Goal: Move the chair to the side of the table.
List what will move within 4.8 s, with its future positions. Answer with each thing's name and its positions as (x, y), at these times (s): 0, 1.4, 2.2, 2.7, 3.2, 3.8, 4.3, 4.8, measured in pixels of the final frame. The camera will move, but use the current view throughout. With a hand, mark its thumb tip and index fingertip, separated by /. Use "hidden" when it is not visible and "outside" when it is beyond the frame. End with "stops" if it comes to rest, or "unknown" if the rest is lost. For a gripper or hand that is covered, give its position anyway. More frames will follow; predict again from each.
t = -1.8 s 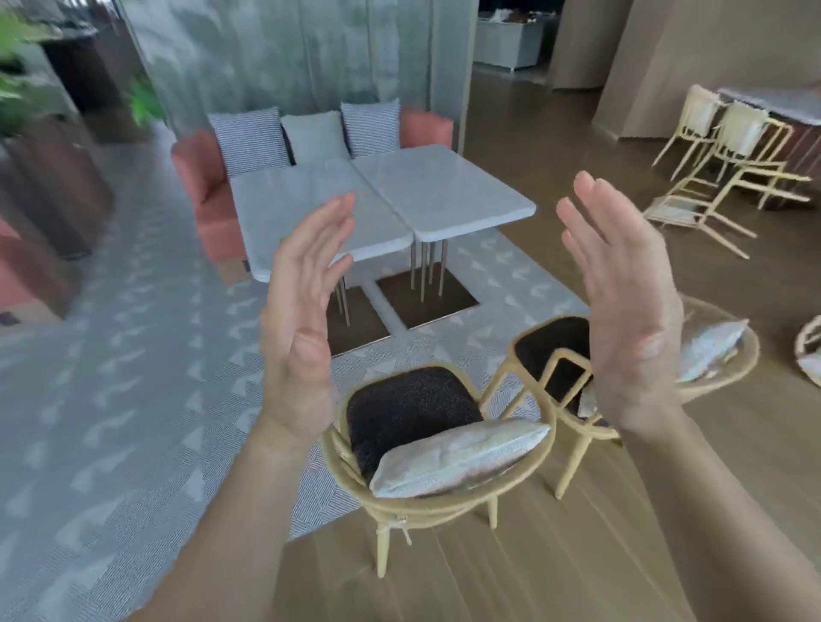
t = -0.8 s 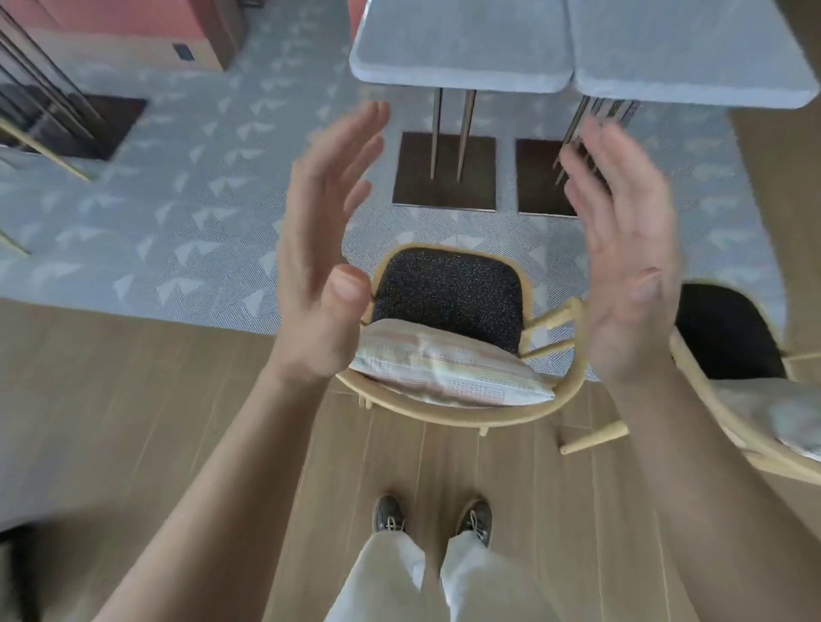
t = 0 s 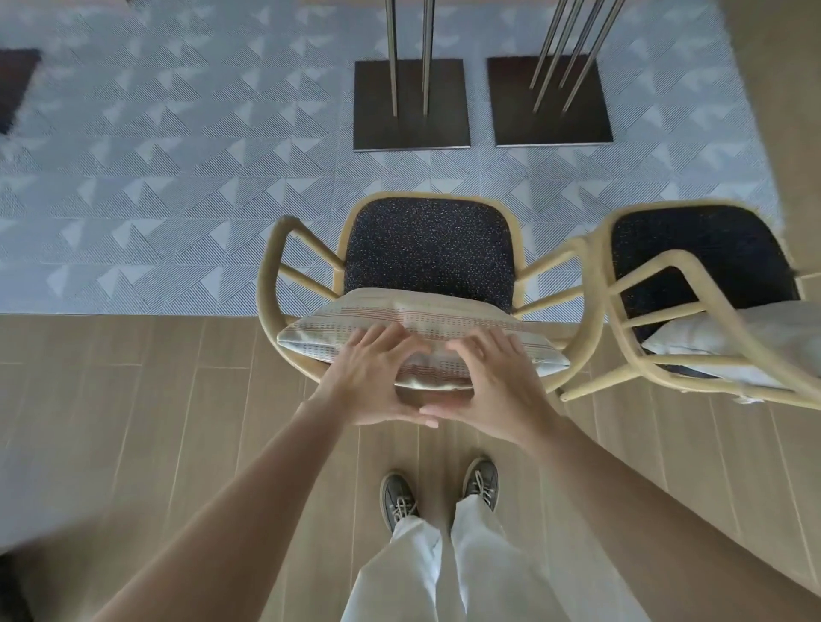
wooden armchair with black seat and striped cushion: (430, 295) (416, 156) (418, 138) (410, 154) (408, 144) (400, 156) stops
left hand: (436, 421)/(423, 356) (394, 172)/(387, 161) (400, 143)/(391, 136) (390, 174)/(380, 163) (403, 136)/(383, 149) unknown
right hand: (425, 407)/(451, 352) (431, 168)/(427, 166) (431, 134)/(433, 133) (420, 163)/(425, 159) (402, 144)/(417, 148) outside unknown

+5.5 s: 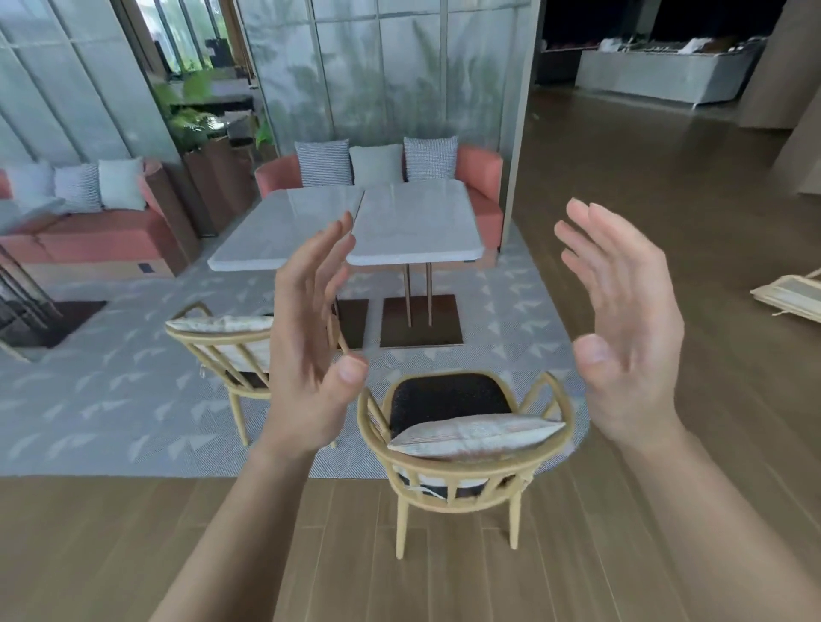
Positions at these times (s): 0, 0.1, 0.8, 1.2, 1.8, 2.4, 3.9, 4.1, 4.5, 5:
wooden armchair with black seat and striped cushion: (462, 430) (462, 430) (462, 430) (456, 437) (448, 431) (441, 381) (428, 339) (430, 337) (433, 347) (435, 361)
left hand: (369, 331)/(347, 227) (405, 317)/(381, 220) (465, 385)/(456, 371) (495, 487)/(472, 465) (458, 449)/(452, 448) (430, 370)/(427, 369) (420, 319)/(413, 317) (419, 318)/(414, 316) (415, 325)/(411, 325) (414, 342)/(408, 343)
right hand: (572, 312)/(578, 219) (593, 306)/(591, 221) (502, 383)/(504, 360) (501, 481)/(510, 463) (495, 448)/(502, 448) (465, 368)/(468, 370) (431, 316)/(437, 311) (426, 311)/(431, 308) (431, 321)/(430, 320) (433, 337)/(430, 336)

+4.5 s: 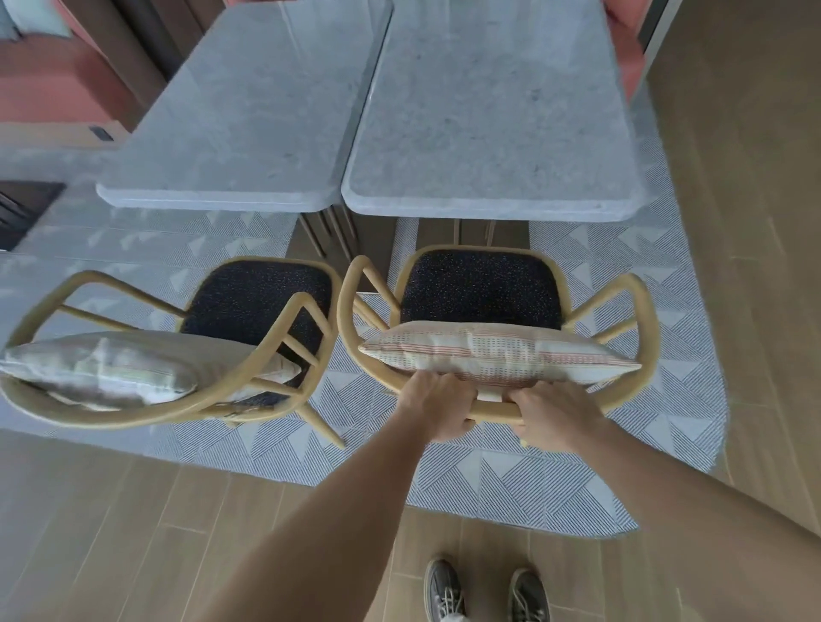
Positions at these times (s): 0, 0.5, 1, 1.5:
wooden armchair with black seat and striped cushion: (490, 333) (486, 373) (477, 380) (460, 385)
left hand: (471, 411)/(462, 398) (466, 474)/(453, 460) (463, 484)/(443, 463) (445, 484)/(425, 465)
right hand: (509, 418)/(505, 401) (511, 474)/(503, 454) (497, 477)/(496, 459) (481, 481)/(479, 461)

